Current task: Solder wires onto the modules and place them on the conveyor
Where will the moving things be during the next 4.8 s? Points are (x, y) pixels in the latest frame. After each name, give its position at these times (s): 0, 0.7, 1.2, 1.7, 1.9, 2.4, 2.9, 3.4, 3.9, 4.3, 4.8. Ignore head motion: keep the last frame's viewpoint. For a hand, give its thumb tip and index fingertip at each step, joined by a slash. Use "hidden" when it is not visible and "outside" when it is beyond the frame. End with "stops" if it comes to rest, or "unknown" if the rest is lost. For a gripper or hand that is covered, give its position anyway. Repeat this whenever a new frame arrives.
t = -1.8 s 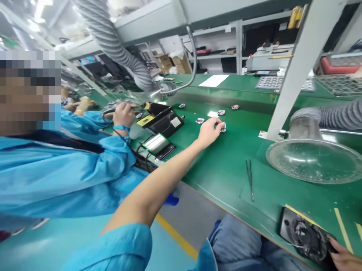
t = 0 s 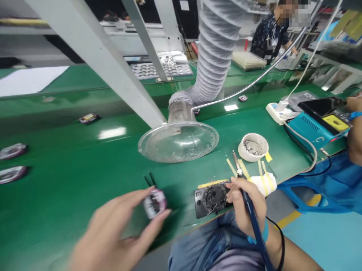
small purple watch module: (155, 203) (215, 194) stops
blue-handled soldering iron: (251, 211) (264, 210) (271, 197) (244, 206) (250, 210) (247, 211) (248, 212) (249, 205) (249, 202) (230, 208) (234, 202)
black tweezers: (150, 181) (150, 181) (150, 181) (150, 181) (150, 181) (150, 181) (150, 181) (150, 181) (149, 188) (144, 190) (173, 208)
thin silver solder wire: hidden hidden (125, 257) (130, 241) (130, 236) (129, 236) (129, 237) (128, 241) (141, 246) stops
left hand: (161, 203)/(157, 189) (218, 200)/(215, 181) (193, 224)/(194, 222) (192, 213)/(201, 210) (191, 209)/(200, 209) (190, 210)/(197, 211) (192, 210)/(198, 210) (194, 221)/(201, 220) (135, 191)/(140, 185) (133, 207)/(140, 204) (194, 197)/(197, 192)
right hand: (235, 193)/(233, 181) (244, 190)/(245, 175) (251, 182)/(266, 161) (226, 208)/(230, 182) (242, 213)/(235, 192) (236, 212)/(232, 197) (236, 210)/(233, 196) (245, 202)/(239, 191) (240, 199)/(236, 185) (216, 217)/(221, 176) (222, 208)/(225, 174)

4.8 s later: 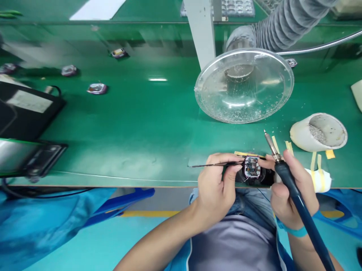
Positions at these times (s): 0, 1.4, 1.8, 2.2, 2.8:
blue-handled soldering iron: (292, 190) (296, 202) (301, 201) (306, 199) (305, 200)
black tweezers: (218, 164) (224, 183) (225, 185) (213, 177) (213, 174)
left hand: (235, 163)/(240, 159) (238, 169)/(246, 171) (237, 169)/(245, 172) (233, 167)/(239, 165) (234, 165)/(238, 163)
right hand: (269, 187)/(287, 154) (288, 201)/(276, 182) (299, 198)/(281, 178) (306, 199)/(288, 175) (303, 196)/(285, 174)

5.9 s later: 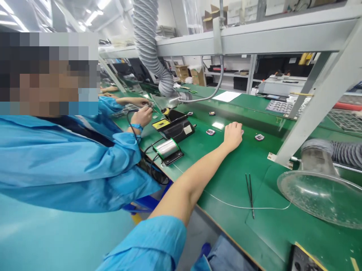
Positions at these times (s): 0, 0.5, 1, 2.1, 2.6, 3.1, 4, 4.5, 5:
small purple watch module: (260, 137) (258, 139) (247, 156) outside stops
thin silver solder wire: (232, 205) (232, 205) (232, 205) (233, 206) (239, 220) (240, 219) (239, 220) (240, 219) (241, 234)
left hand: (242, 131)/(243, 128) (259, 140)/(255, 138) (248, 160)/(249, 150) (285, 229)/(292, 220) (294, 268)/outside outside outside outside (240, 193)/(246, 189)

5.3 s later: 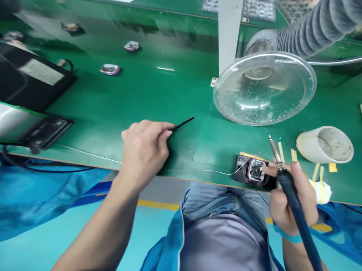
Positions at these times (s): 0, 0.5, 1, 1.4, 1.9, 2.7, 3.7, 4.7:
blue-handled soldering iron: (291, 196) (277, 197) (287, 197) (284, 196) (302, 201) (307, 209) (309, 208) (306, 209)
black tweezers: (176, 126) (194, 137) (224, 152) (222, 153) (228, 166) (227, 172) (220, 167) (228, 179)
left hand: (166, 130)/(172, 130) (193, 142)/(194, 141) (239, 159)/(243, 155) (239, 160)/(243, 158) (242, 166)/(249, 164) (243, 168)/(249, 165) (240, 168)/(246, 165) (244, 170)/(251, 170)
right hand: (268, 192)/(294, 166) (252, 184)/(273, 161) (263, 186)/(285, 162) (259, 194)/(279, 162) (300, 211)/(290, 171) (299, 204)/(292, 185) (307, 203)/(295, 188) (299, 202)/(290, 188)

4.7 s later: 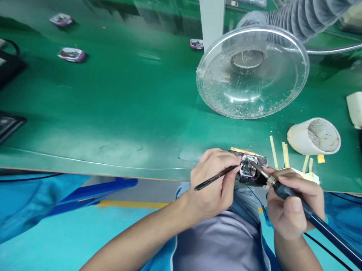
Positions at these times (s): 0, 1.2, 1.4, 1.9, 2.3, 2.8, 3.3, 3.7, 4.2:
blue-handled soldering iron: (297, 203) (303, 203) (303, 204) (301, 204) (295, 205) (301, 199) (310, 198) (299, 184) (301, 179)
black tweezers: (217, 177) (204, 167) (205, 170) (214, 172) (217, 173) (218, 173) (191, 132) (190, 129) (190, 129)
left hand: (235, 166)/(242, 166) (229, 164)/(234, 163) (230, 165)/(237, 164) (233, 164)/(240, 163) (234, 164)/(240, 164) (235, 164)/(240, 164) (190, 129)/(198, 121) (197, 126)/(202, 121) (249, 151)/(247, 152)
right hand: (290, 196)/(282, 182) (296, 196)/(287, 182) (296, 197)/(287, 182) (292, 197)/(284, 182) (282, 197)/(277, 182) (295, 197)/(291, 174) (294, 169)/(304, 148) (298, 158)/(289, 140) (295, 152)/(292, 138)

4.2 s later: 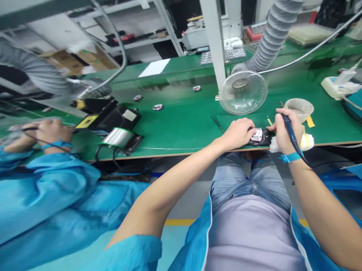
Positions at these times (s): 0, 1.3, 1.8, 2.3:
small purple watch module: (257, 135) hidden (168, 92) (168, 92)
left hand: (255, 130)/(254, 132) (181, 94)/(177, 86) (179, 119)/(168, 108) (171, 121)/(159, 118)

